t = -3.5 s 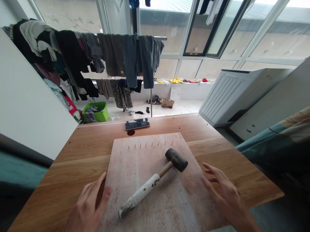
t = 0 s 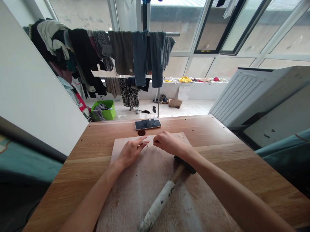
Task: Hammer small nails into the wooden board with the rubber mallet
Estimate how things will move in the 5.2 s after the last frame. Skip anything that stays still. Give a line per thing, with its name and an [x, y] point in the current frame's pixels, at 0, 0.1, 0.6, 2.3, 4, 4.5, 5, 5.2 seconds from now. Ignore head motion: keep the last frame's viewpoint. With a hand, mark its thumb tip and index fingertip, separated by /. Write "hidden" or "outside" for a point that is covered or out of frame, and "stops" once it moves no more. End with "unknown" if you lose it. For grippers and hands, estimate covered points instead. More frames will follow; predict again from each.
rubber mallet with white grip: [172, 182] [172, 182] [172, 182] [172, 182] hidden hidden [97, 177] [105, 170]
pale wooden board: [157, 180] [157, 180] [157, 180] [111, 183] [154, 184] stops
small metal nail: [154, 144] [154, 144] [151, 150] hidden hidden hidden hidden hidden
left hand: [148, 144]/[149, 137] [149, 144]/[151, 138] [145, 151]/[147, 145] [43, 195]/[47, 193] unknown
right hand: [155, 144]/[156, 148] [156, 143]/[157, 148] [154, 149]/[154, 153] [156, 180]/[150, 169] [145, 155]/[139, 155] [136, 150]/[130, 152] [132, 152]/[128, 146] [131, 152]/[127, 143]

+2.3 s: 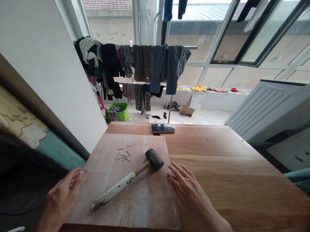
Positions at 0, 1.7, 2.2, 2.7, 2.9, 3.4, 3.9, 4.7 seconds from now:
rubber mallet with white grip: [135, 173] hidden hidden [121, 167] [127, 163] [133, 162] [126, 162] [130, 161]
pale wooden board: [130, 175] [168, 183] stops
right hand: [172, 179]/[165, 168] [160, 156]/[154, 155] [152, 150]/[147, 151] [147, 151]/[144, 145] [147, 151]/[144, 143] [153, 149]/[149, 138] [170, 162]/[166, 161] [156, 151]/[152, 148]

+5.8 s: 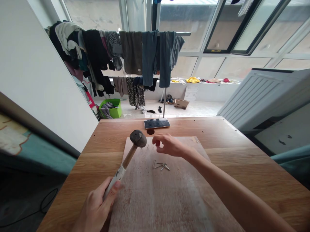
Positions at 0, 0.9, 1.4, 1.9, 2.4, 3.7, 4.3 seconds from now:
rubber mallet with white grip: [127, 162] [133, 160] [136, 159] [126, 160] [123, 160] [146, 158] [135, 158]
left hand: [120, 183]/[115, 195] [124, 181]/[120, 193] [128, 179]/[125, 186] [120, 181]/[117, 190] [116, 181]/[115, 191] [139, 173]/[136, 183] [129, 177]/[126, 185]
right hand: [159, 147]/[155, 147] [156, 148]/[150, 142] [158, 148]/[155, 144] [155, 161]/[153, 158] [150, 166]/[145, 165] [161, 148]/[160, 144] [170, 167]/[162, 165]

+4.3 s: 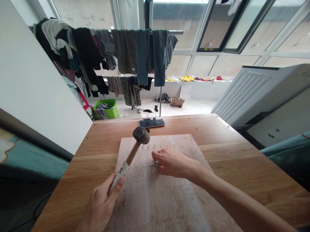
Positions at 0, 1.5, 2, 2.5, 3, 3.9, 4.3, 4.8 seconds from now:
rubber mallet with white grip: [130, 159] [142, 158] [148, 159] [138, 158] [139, 159] [137, 157] [138, 158] [150, 156]
small metal nail: hidden [156, 162] [156, 162] [156, 162] [161, 155] [169, 143] stops
left hand: [124, 180]/[121, 188] [137, 175]/[131, 189] [142, 173]/[139, 178] [134, 177]/[130, 189] [135, 178]/[132, 188] [132, 177]/[130, 185] [133, 178]/[129, 184] [144, 174]/[139, 178]
right hand: [165, 166]/[157, 165] [161, 146]/[158, 138] [163, 146]/[159, 138] [162, 161]/[160, 158] [157, 159]/[151, 164] [172, 142]/[171, 142] [169, 145]/[167, 147] [169, 145]/[166, 134]

